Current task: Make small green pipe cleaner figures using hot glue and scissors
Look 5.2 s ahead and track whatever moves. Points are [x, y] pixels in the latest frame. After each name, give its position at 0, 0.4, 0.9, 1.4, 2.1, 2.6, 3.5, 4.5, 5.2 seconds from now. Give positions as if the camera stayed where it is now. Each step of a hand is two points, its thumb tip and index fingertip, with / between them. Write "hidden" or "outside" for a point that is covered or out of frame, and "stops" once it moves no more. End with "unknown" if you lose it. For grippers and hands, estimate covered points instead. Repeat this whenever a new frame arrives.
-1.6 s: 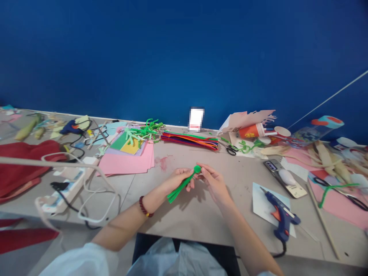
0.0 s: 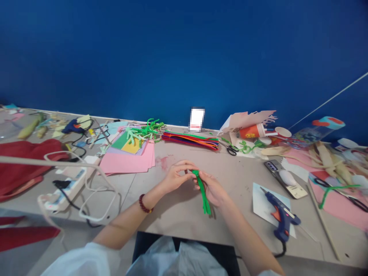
green pipe cleaner figure: [202, 190] [202, 191] [203, 191] [202, 190] [202, 193] [201, 192] [199, 177] [196, 182] [191, 180]
left hand: [195, 174]/[198, 171] [196, 176]/[198, 173] [197, 177]/[198, 174] [195, 179]/[198, 173] [197, 182]/[198, 178] [194, 176]/[197, 171] [192, 172]/[195, 166] [193, 170]/[196, 172] [188, 163]/[192, 166]
right hand: [198, 172]/[194, 173] [198, 173]/[193, 177] [198, 173]/[194, 179] [198, 176]/[193, 176] [196, 178]/[193, 182] [198, 174]/[193, 175] [198, 174]/[201, 170] [193, 175]/[190, 179] [197, 173]/[196, 171]

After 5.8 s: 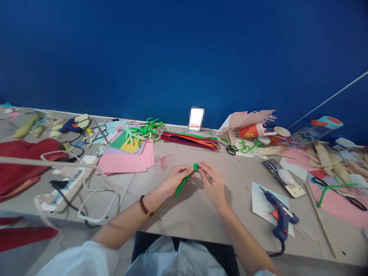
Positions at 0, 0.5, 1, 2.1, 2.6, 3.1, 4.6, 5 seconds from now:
green pipe cleaner figure: [186, 179] [186, 179] [195, 175] [185, 185] [192, 186] [192, 188] [202, 179] [202, 179]
right hand: [201, 171]/[197, 165] [204, 168]/[200, 164] [196, 178]/[193, 172] [198, 172]/[196, 165] [201, 169]/[198, 163] [198, 172]/[196, 167] [197, 174]/[194, 177] [197, 175]/[195, 178]

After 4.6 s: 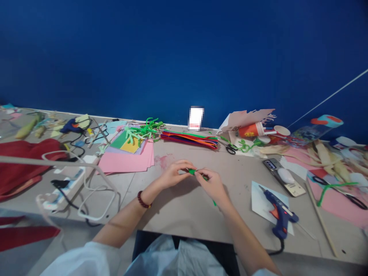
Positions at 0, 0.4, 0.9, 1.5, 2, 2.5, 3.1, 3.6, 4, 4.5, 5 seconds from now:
green pipe cleaner figure: [202, 178] [202, 178] [200, 178] [203, 187] [204, 188] [200, 187] [196, 188] [195, 187] [189, 182] [190, 189] [189, 183]
left hand: [193, 173]/[198, 170] [193, 175]/[198, 172] [192, 175]/[197, 170] [192, 178]/[196, 172] [192, 179]/[194, 176] [192, 172]/[194, 164] [190, 169]/[194, 164] [192, 171]/[192, 160] [193, 170]/[192, 164] [193, 170]/[192, 168] [196, 170]/[196, 175]
right hand: [196, 173]/[193, 176] [196, 175]/[194, 177] [197, 174]/[194, 176] [194, 174]/[195, 180] [195, 176]/[193, 179] [195, 172]/[194, 174] [198, 170]/[197, 163] [198, 171]/[196, 166] [198, 172]/[195, 166] [198, 172]/[194, 169] [200, 169]/[199, 165]

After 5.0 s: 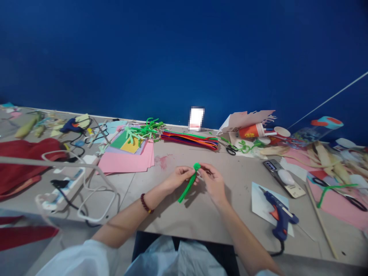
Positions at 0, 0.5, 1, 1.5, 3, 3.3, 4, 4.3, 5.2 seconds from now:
right hand: [200, 170]/[199, 166] [195, 172]/[192, 168] [197, 172]/[196, 165] [199, 171]/[197, 165] [201, 168]/[195, 168] [205, 165]/[197, 162] [198, 171]/[197, 164] [198, 171]/[197, 166] [201, 168]/[201, 161]

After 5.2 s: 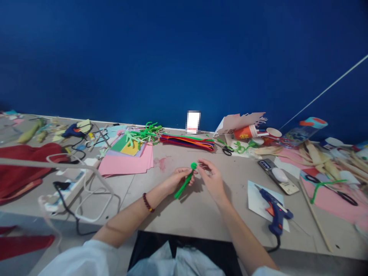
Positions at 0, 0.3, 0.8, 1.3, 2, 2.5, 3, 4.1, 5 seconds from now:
green pipe cleaner figure: [186, 182] [184, 180] [188, 184] [202, 196] [231, 198] [206, 196] [206, 196] [205, 195] [210, 197]
blue hot glue gun: [275, 209] [275, 209] [276, 209] [239, 194] [230, 189] [225, 185] [228, 179] [237, 166] [245, 181]
light blue paper sheet: [265, 202] [265, 202] [265, 202] [246, 190] [239, 187] [216, 186] [218, 186] stops
left hand: [192, 170]/[196, 175] [191, 168]/[195, 172] [196, 174]/[197, 178] [208, 200]/[211, 202] [230, 203]/[230, 198] [206, 199]/[210, 190] [205, 199]/[210, 189] stops
right hand: [199, 167]/[198, 161] [213, 188]/[211, 183] [267, 214]/[279, 227] [238, 200]/[247, 213] unknown

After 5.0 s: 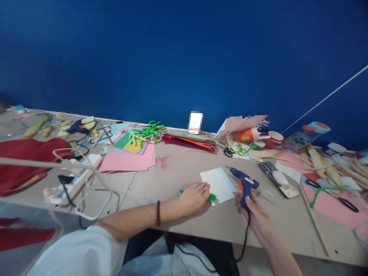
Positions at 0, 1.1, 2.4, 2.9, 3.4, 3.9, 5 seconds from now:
green pipe cleaner figure: [209, 197] [206, 188] [205, 187] [205, 187] [205, 188] [205, 188] [210, 178]
light blue paper sheet: [219, 185] [230, 179] stops
left hand: [206, 199]/[212, 191] [216, 193]/[217, 187] [214, 192]/[217, 186] [214, 192]/[217, 185] [214, 192]/[217, 185] [214, 192]/[217, 186] [211, 179]/[213, 183]
right hand: [244, 196]/[242, 190] [226, 190]/[220, 180] [226, 190]/[219, 181] [226, 191]/[220, 181] [227, 193]/[220, 183] [230, 195]/[223, 187] [227, 191]/[228, 188]

